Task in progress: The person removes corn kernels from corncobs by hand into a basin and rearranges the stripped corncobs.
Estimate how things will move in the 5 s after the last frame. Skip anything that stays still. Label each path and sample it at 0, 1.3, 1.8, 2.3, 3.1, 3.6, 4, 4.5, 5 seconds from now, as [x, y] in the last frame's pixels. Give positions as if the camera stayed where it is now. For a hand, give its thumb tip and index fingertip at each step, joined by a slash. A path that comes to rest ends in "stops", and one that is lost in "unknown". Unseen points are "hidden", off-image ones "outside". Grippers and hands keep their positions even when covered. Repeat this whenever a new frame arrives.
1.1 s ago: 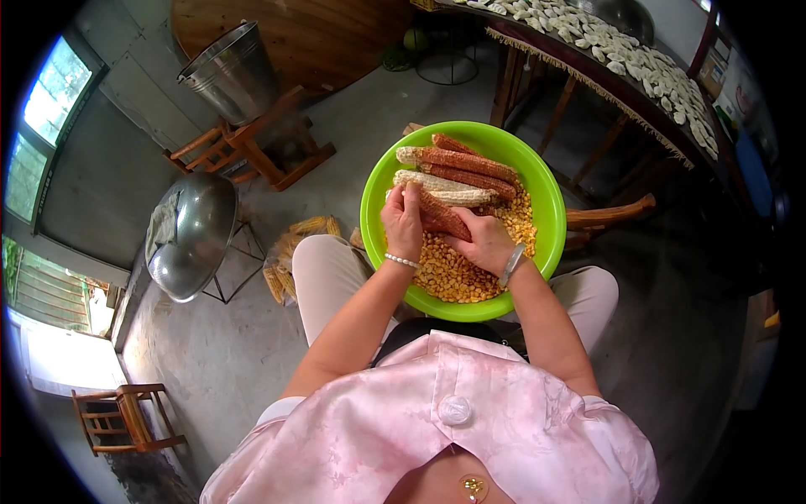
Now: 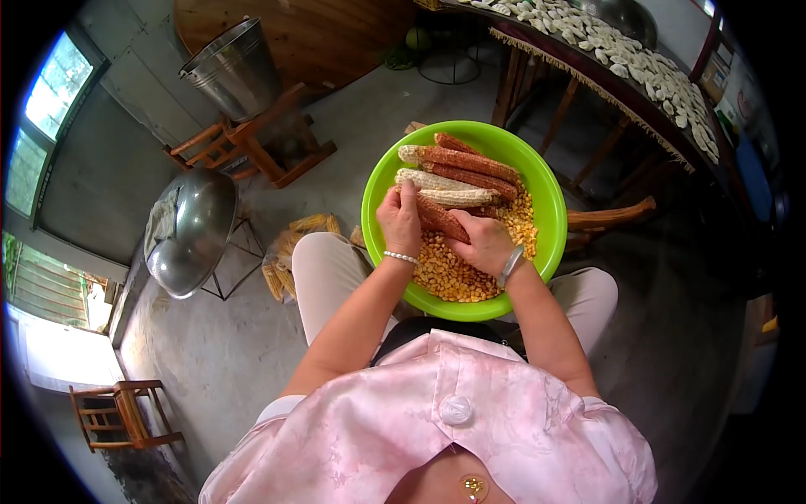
green plastic basin: [463, 220] [463, 220] [463, 220] [463, 220] [463, 220] [463, 220] [463, 220] [460, 210] [461, 198]
long red corncob: [442, 218] [443, 219] [443, 217] [442, 221] [492, 183] [507, 188] [521, 189] [537, 179] [522, 177]
white corncob: [460, 198] [460, 198] [460, 198] [460, 198] [438, 197] [448, 209] [456, 210] [458, 175] [457, 204]
left hand: [403, 182]/[418, 191] [412, 185]/[415, 190] [412, 186]/[419, 187] [405, 185]/[412, 184] [435, 203]/[427, 182] [435, 210]/[441, 202] [425, 220]/[427, 205] [426, 197]/[431, 175] [431, 210]/[441, 183]
right hand: [449, 242]/[450, 215] [451, 240]/[452, 213] [449, 239]/[452, 213] [448, 243]/[450, 218] [479, 201]/[483, 187] [492, 207]/[503, 191] [505, 199]/[509, 191] [522, 179]/[524, 171] [506, 173]/[510, 173]

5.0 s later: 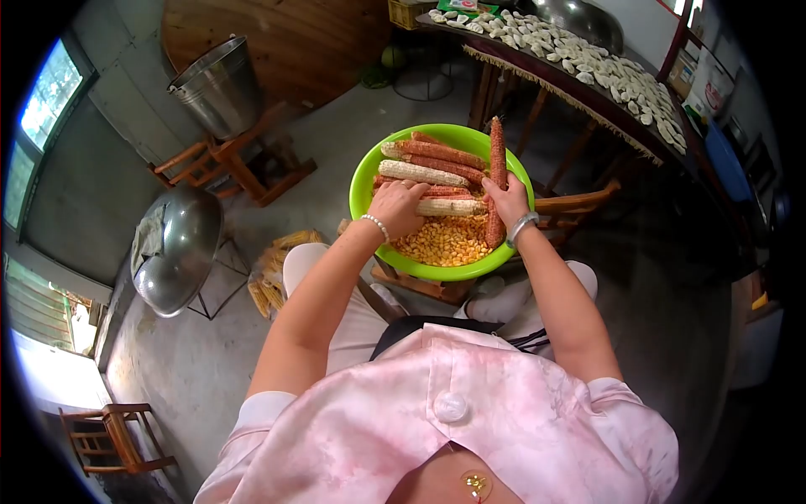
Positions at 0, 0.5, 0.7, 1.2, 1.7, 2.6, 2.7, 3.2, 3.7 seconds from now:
long red corncob: [497, 180] [493, 172] [452, 162] [429, 184] [424, 186] [431, 188] stops
white corncob: [440, 207] [426, 215] stops
left hand: [416, 214]/[423, 189] [375, 218]/[368, 214] [375, 219]/[371, 215] [376, 221]/[371, 216] [376, 230]/[373, 222] [394, 245]/[396, 245] [395, 245]/[395, 245] [394, 239]/[396, 244] [394, 250]/[390, 247]
right hand: [482, 177]/[486, 177] [475, 173]/[479, 169] [450, 183]/[455, 158] [468, 178]/[468, 167] [456, 192]/[447, 178] [515, 214]/[513, 208] stops

